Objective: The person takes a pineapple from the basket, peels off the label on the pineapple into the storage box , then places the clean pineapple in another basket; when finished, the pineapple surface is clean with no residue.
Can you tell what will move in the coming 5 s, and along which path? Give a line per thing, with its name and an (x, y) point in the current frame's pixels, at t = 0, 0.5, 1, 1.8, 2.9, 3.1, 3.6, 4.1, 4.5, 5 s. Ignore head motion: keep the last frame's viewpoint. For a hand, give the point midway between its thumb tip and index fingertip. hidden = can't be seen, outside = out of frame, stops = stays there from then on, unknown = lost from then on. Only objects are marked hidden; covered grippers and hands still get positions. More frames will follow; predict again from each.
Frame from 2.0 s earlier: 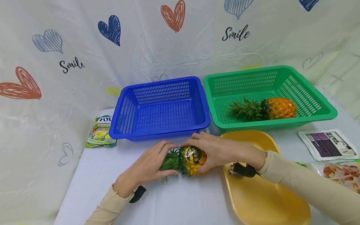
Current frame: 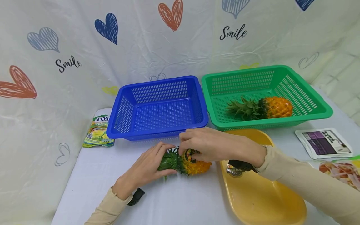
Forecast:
round black and gold label sticker: (191, 155) (208, 152) (243, 156) (256, 162) stops
right hand: (191, 158) (209, 163) (247, 155) (256, 162) (254, 157) (253, 155) (235, 154) (200, 155) (196, 160) (196, 160)

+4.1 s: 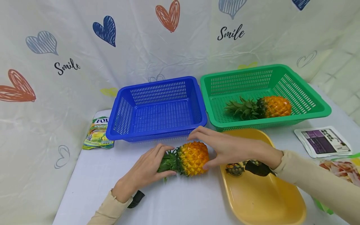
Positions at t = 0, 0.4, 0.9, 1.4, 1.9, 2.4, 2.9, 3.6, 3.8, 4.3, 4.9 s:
small yellow-orange pineapple: (186, 159) (186, 161) (185, 160) (185, 161) (185, 161) (211, 137) (255, 98) (262, 83) (261, 78) (253, 81) (254, 85)
left hand: (180, 161) (179, 161) (179, 161) (180, 162) (178, 162) (152, 140) (191, 148) (224, 126) (224, 120) (221, 113) (221, 113)
right hand: (199, 155) (194, 160) (195, 160) (195, 162) (197, 162) (227, 141) (277, 103) (282, 85) (280, 79) (267, 80) (267, 83)

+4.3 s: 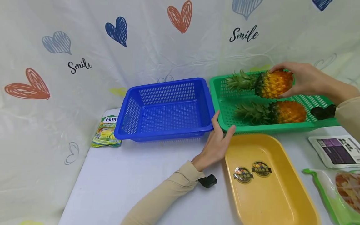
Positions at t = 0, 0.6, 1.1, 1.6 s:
small yellow-orange pineapple: (266, 84) (267, 88) (264, 90) (264, 94)
right hand: (281, 84) (281, 86) (277, 89) (276, 92)

